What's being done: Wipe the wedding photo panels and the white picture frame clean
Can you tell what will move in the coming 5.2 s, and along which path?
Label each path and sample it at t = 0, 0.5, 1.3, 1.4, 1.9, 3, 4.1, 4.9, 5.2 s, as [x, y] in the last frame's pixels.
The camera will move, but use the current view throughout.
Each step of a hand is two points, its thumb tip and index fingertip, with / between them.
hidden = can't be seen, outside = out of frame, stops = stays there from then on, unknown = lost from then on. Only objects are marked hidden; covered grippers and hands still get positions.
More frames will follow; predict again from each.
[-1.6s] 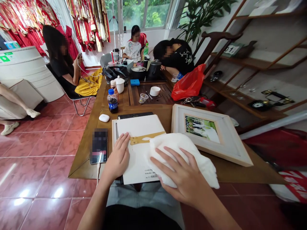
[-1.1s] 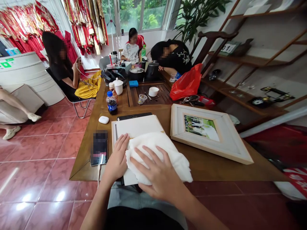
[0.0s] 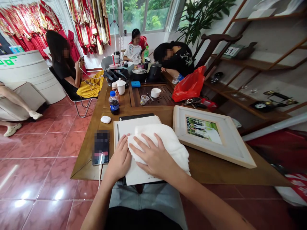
white towel: [159, 148] [171, 140] [168, 141] [173, 141] [161, 132] [146, 125] [145, 123] [162, 123] [152, 127]
right hand: [134, 161]/[130, 146] [157, 153]/[146, 140] [150, 152]/[140, 141] [154, 149]/[145, 139] [140, 142]/[134, 133] [128, 137]/[123, 131] [127, 132]/[122, 126] [144, 130]/[138, 124] [136, 140]/[128, 132]

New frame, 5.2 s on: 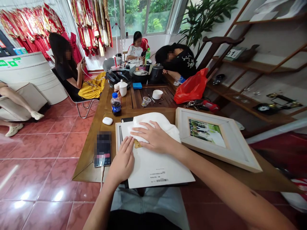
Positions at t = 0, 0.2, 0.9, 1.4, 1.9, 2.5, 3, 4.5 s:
white towel: [155, 129] [164, 128] [162, 133] [176, 134] [162, 143] [176, 146] [176, 154] [164, 171]
right hand: [138, 142]/[130, 134] [146, 137]/[139, 130] [144, 147]/[135, 138] [158, 141]/[149, 133] [142, 161]/[134, 146] [152, 163]/[145, 148] [151, 175]/[144, 157] [142, 208]/[134, 181]

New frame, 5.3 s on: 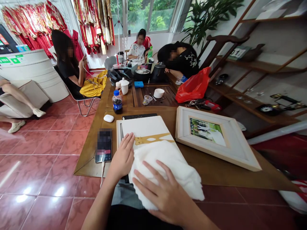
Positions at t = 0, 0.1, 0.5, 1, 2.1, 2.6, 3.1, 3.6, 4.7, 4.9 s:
white towel: [165, 171] [164, 171] [196, 167] [164, 164] [185, 158] [166, 157] [177, 140] [160, 140] [162, 135] [171, 132]
right hand: [142, 207]/[134, 179] [141, 210]/[132, 181] [166, 187]/[158, 166] [137, 194]/[132, 170] [155, 168]/[149, 153] [140, 175]/[133, 157] [162, 146]/[152, 135] [144, 160]/[134, 148] [145, 150]/[136, 141] [151, 142]/[143, 135]

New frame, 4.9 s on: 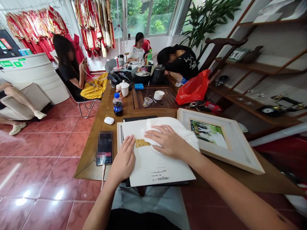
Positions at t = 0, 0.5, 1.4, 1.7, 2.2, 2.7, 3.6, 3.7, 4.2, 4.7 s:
white towel: [172, 134] [161, 132] [151, 128] [162, 126] [148, 126] [144, 127] [157, 128] [158, 129] [171, 156] [168, 149]
right hand: [151, 144]/[144, 137] [143, 147]/[135, 137] [132, 139]/[127, 134] [145, 134]/[138, 130] [131, 135]/[126, 131] [132, 146]/[126, 127] [147, 146]/[137, 137] [150, 151]/[139, 139] [165, 194]/[149, 166] [152, 171]/[147, 148]

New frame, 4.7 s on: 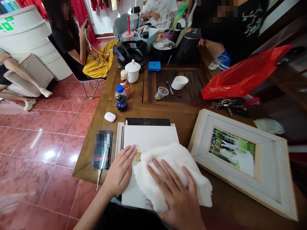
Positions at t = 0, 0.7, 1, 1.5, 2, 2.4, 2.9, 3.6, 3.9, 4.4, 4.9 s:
white towel: [172, 174] [177, 181] [161, 191] [165, 189] [180, 187] [186, 184] [169, 196] [193, 196] [195, 198] [196, 196] [186, 176]
right hand: [147, 191]/[146, 167] [156, 196]/[150, 176] [147, 214]/[136, 189] [144, 213]/[137, 186] [153, 205]/[149, 181] [154, 201]/[151, 177] [148, 221]/[142, 193] [167, 211]/[160, 188] [171, 213]/[164, 190] [177, 207]/[169, 189] [154, 177]/[149, 161]

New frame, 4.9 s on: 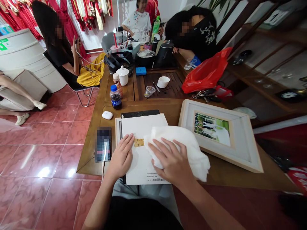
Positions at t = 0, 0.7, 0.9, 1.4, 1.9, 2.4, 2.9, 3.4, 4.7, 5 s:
white towel: [177, 149] [178, 142] [173, 142] [169, 141] [166, 142] [182, 141] [180, 105] [182, 108] [192, 116] [192, 116]
white photo panel with yellow bear-shaped stand: [149, 146] [149, 146] [149, 146] [149, 146] [149, 146] [149, 146] [149, 146] [153, 153] [156, 163] [161, 171]
left hand: [130, 150]/[136, 137] [130, 150]/[136, 136] [130, 150]/[136, 137] [130, 150]/[136, 137] [130, 150]/[136, 138] [129, 149]/[136, 137] [128, 154]/[135, 141] [125, 160]/[137, 152] [127, 173]/[143, 173] [122, 165]/[138, 163]
right hand: [153, 157]/[146, 144] [156, 157]/[149, 146] [151, 159]/[145, 146] [151, 160]/[144, 147] [148, 159]/[140, 149] [168, 150]/[159, 143] [184, 97]/[178, 91] [202, 100]/[195, 98] [168, 186]/[154, 177] [169, 192]/[155, 187]

